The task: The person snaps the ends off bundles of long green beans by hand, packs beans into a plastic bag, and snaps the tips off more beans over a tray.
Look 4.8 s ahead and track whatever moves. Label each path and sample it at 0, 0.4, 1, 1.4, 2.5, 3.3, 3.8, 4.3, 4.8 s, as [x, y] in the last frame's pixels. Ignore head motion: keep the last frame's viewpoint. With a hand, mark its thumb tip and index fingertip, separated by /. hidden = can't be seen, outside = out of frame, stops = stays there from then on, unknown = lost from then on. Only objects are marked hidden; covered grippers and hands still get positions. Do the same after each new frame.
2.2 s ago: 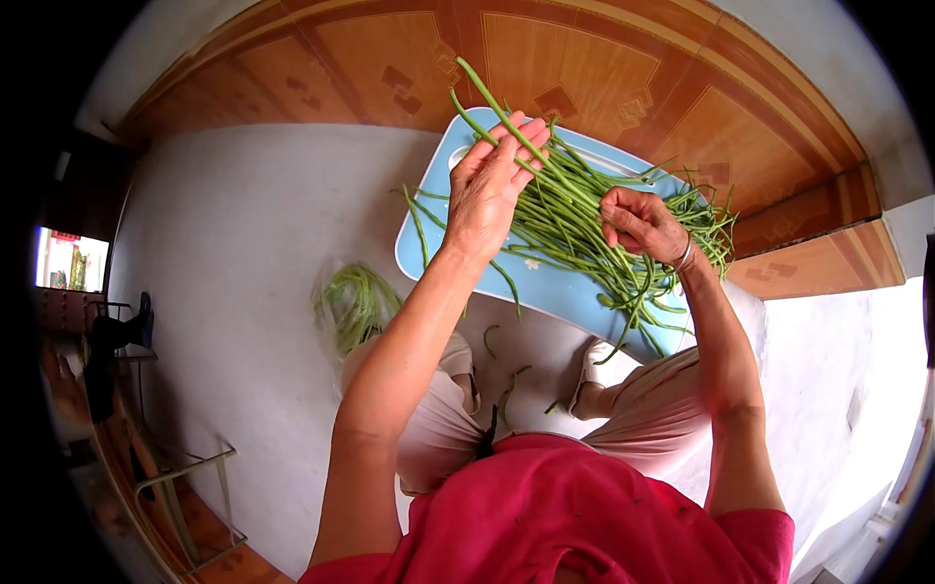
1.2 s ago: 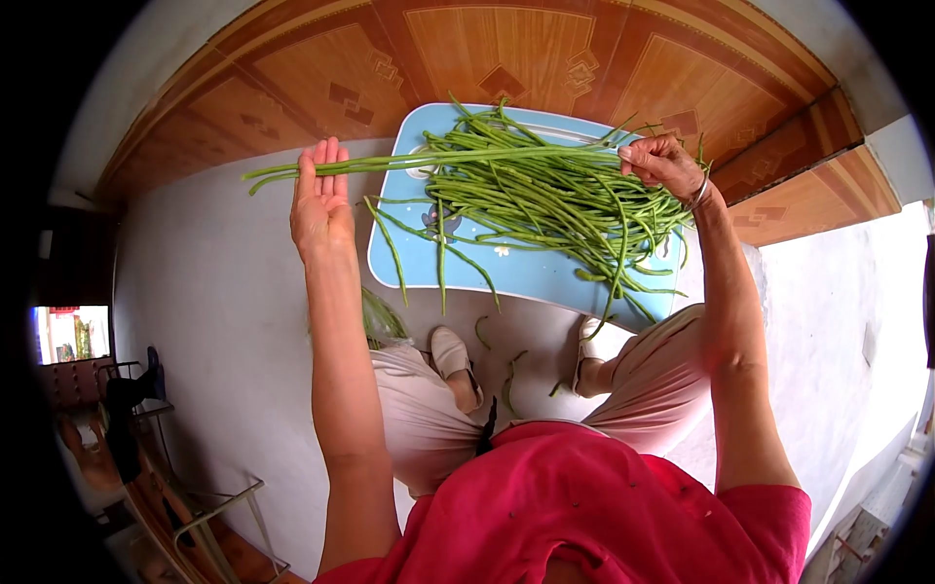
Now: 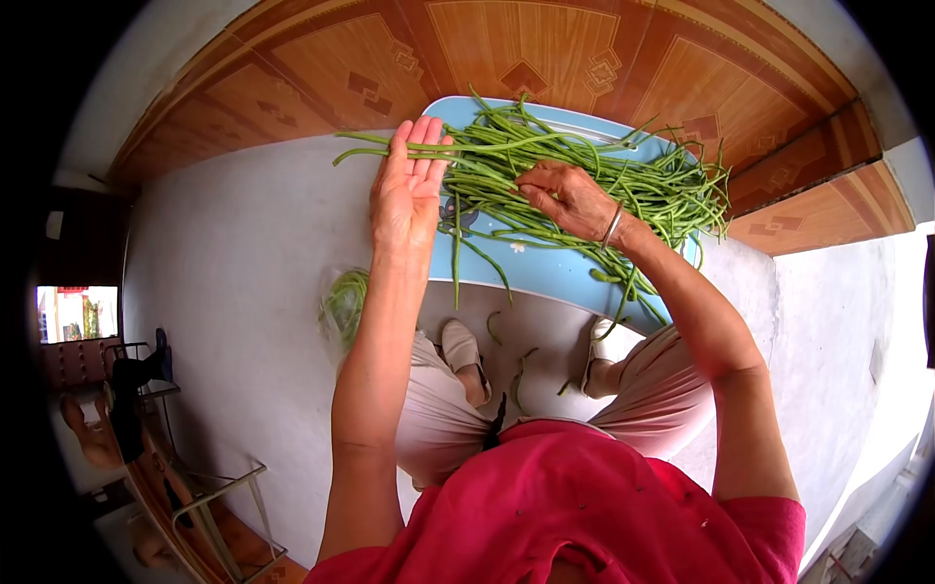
bunch of long green beans: [431, 150] [428, 154] [420, 154] [391, 172] [408, 198] [361, 217] [342, 235] [335, 242] [369, 235]
thin green bean: hidden hidden hidden hidden hidden [530, 115] [399, 108] [416, 238] hidden
left hand: [396, 134]/[412, 121] [399, 135]/[415, 123] [371, 137]/[390, 127] [326, 157]/[341, 144] [365, 153]/[375, 149] [318, 157]/[324, 155] [298, 166]/[301, 171] [287, 174]/[291, 178] [330, 163]/[340, 168]
right hand: [526, 191]/[522, 188] [546, 180]/[547, 177] [564, 178]/[563, 189] [576, 190]/[582, 199] [566, 207]/[578, 199] [565, 120]/[572, 120] [402, 114]/[415, 112] [438, 269]/[442, 264] [552, 195]/[558, 185]

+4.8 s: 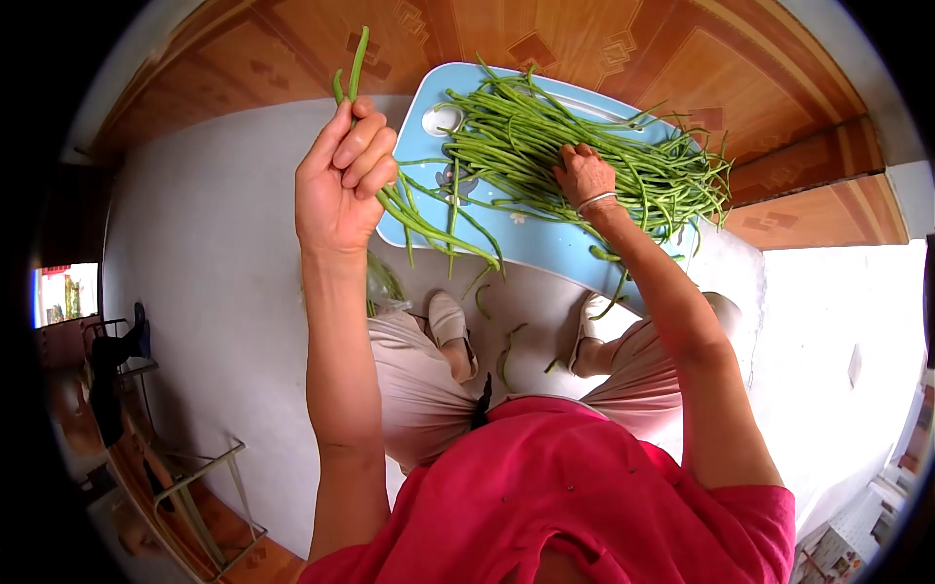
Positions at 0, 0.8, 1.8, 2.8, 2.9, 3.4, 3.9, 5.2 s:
bunch of long green beans: [380, 187] [425, 179] [436, 181] [500, 153] stops
left hand: [342, 105]/[355, 109] [394, 103]/[409, 106] [411, 107]/[426, 111] [494, 106]/[515, 112] [502, 109]/[523, 116] [492, 110]/[520, 113] [497, 111]/[527, 116] [491, 106]/[521, 109]
right hand: [558, 168]/[565, 158] [560, 177]/[573, 175] [611, 125]/[616, 138] [568, 185]/[555, 190] [563, 177]/[555, 196] [573, 178]/[541, 185] [575, 171]/[544, 180] [573, 159]/[551, 164]

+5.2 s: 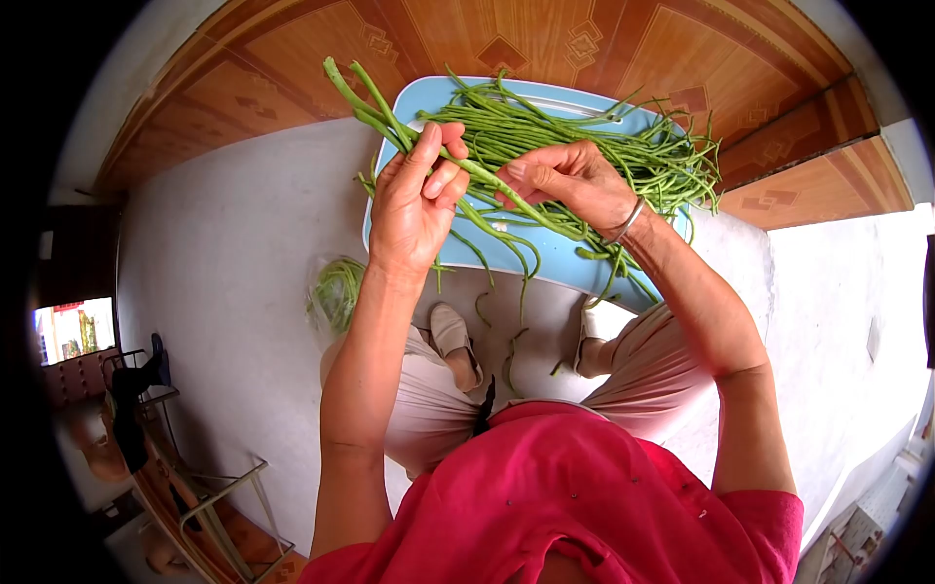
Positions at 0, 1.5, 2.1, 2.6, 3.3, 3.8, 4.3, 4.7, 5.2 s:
bunch of long green beans: [446, 168] [450, 171] [456, 170] [524, 189] [525, 199] [444, 179] [320, 191] [294, 219] [345, 226]
left hand: [424, 131]/[455, 128] [444, 137]/[473, 136] [473, 149]/[496, 151] [539, 203]/[553, 215] [545, 200]/[555, 214] [431, 129]/[455, 133] [245, 149]/[247, 143] [237, 165]/[236, 157] [286, 158]/[295, 154]
right hand: [519, 167]/[501, 175] [513, 182]/[495, 192] [528, 148]/[510, 150] [588, 109]/[584, 92] [578, 125]/[592, 128] [504, 216]/[484, 229] [522, 234]/[511, 251] [562, 199]/[550, 199] [551, 186]/[563, 179]

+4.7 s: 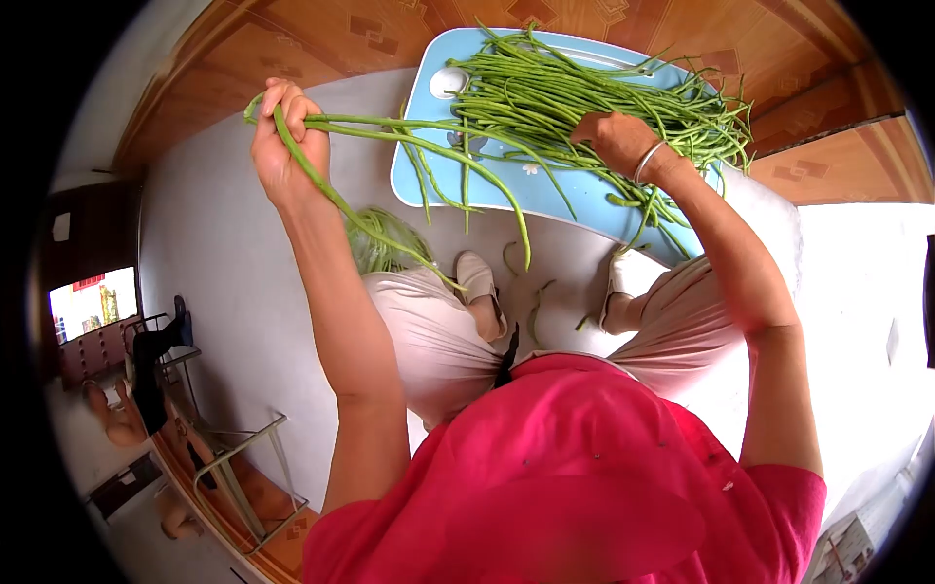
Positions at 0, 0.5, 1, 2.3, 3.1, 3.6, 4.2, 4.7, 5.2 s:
bunch of long green beans: [321, 143] [373, 144] [390, 130] [462, 76] [519, 103] [536, 122] [572, 119] [464, 100] [519, 107]
left hand: [266, 93]/[265, 86] [316, 81]/[326, 75] [341, 75]/[361, 67] [451, 54]/[480, 40] [536, 90]/[554, 102] [564, 125]/[569, 131] [581, 134]/[578, 147] [487, 75]/[506, 89] [547, 111]/[547, 140]
right hand: [593, 139]/[581, 139] [583, 129]/[595, 123] [604, 101]/[610, 108] [567, 123]/[583, 139] [607, 39]/[602, 6] [621, 94]/[614, 81] [646, 40]/[647, 43] [581, 155]/[575, 148] [622, 58]/[604, 52]

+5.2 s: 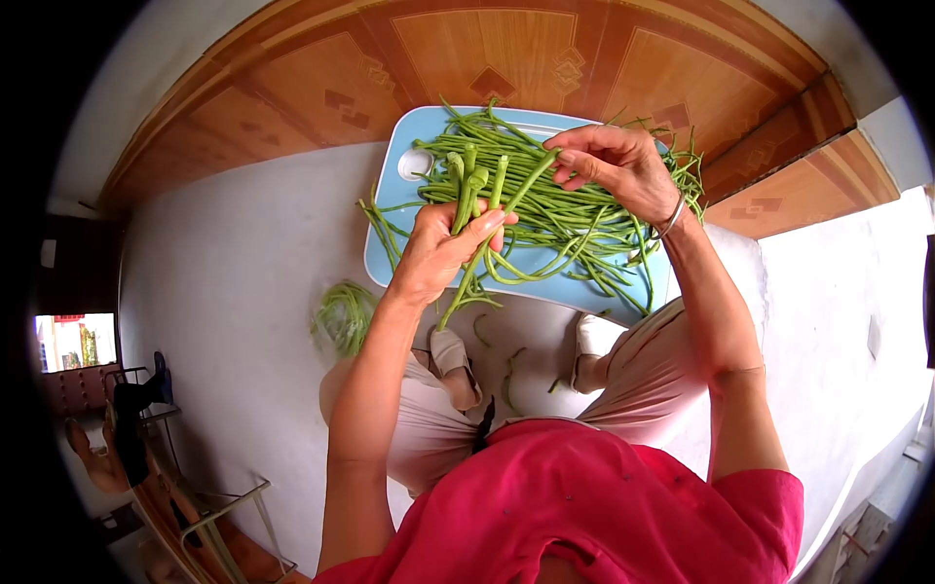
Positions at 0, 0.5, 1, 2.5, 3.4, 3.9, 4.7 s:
bunch of long green beans: [475, 212] [473, 211] [486, 216] [425, 179] [354, 184] [356, 233] [514, 229]
left hand: [499, 213]/[501, 239] [495, 216]/[494, 232] [514, 213]/[518, 227] [414, 151]/[436, 134] [280, 147]/[294, 148] [336, 187]/[362, 231] [525, 236]/[526, 270]
right hand: [566, 155]/[550, 149] [570, 181]/[575, 176] [577, 130]/[575, 131] [496, 219]/[499, 228] [505, 238]/[519, 229] [547, 248]/[542, 233] [577, 191]/[573, 172]

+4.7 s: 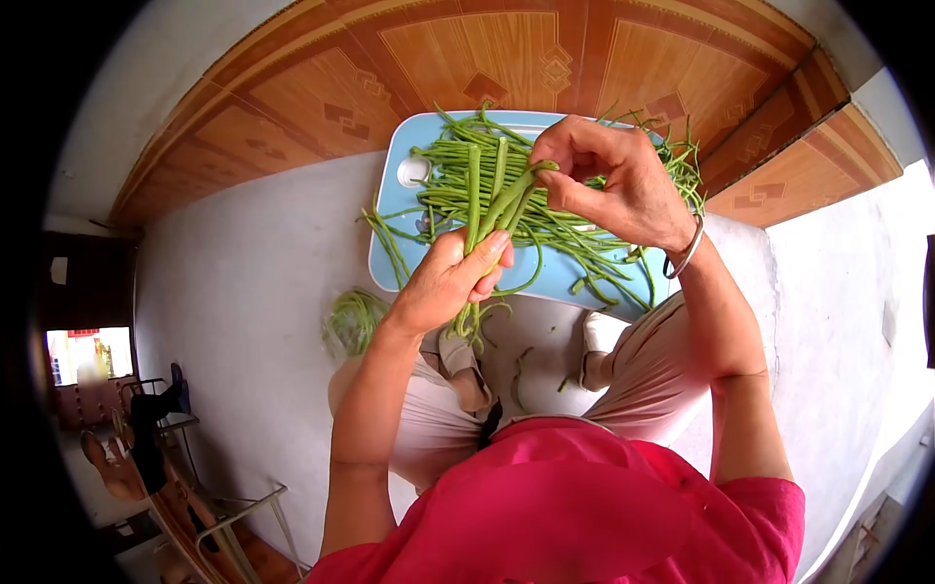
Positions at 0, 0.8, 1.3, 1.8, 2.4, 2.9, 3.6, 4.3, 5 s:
bunch of long green beans: [489, 226] [352, 255] [323, 275] [320, 283] [398, 230] [333, 229] [310, 224] [342, 228] [354, 212]
long pale green bean: hidden hidden hidden [511, 131] [446, 174] [424, 179] [409, 178] [390, 257] [394, 252]
left hand: [502, 233]/[507, 266] [300, 182]/[310, 189] [270, 201]/[274, 216] [265, 211]/[267, 228] [367, 172]/[400, 153] [262, 192]/[275, 178] [236, 208]/[244, 198] [269, 190]/[281, 187] [300, 175]/[313, 173]
right hand: [546, 185]/[542, 167] [542, 195]/[542, 193] [521, 213]/[524, 203] [530, 140]/[535, 151] [479, 172]/[489, 186] [557, 184]/[555, 190] [613, 179]/[608, 175] [521, 175]/[530, 151] [525, 144]/[537, 151]

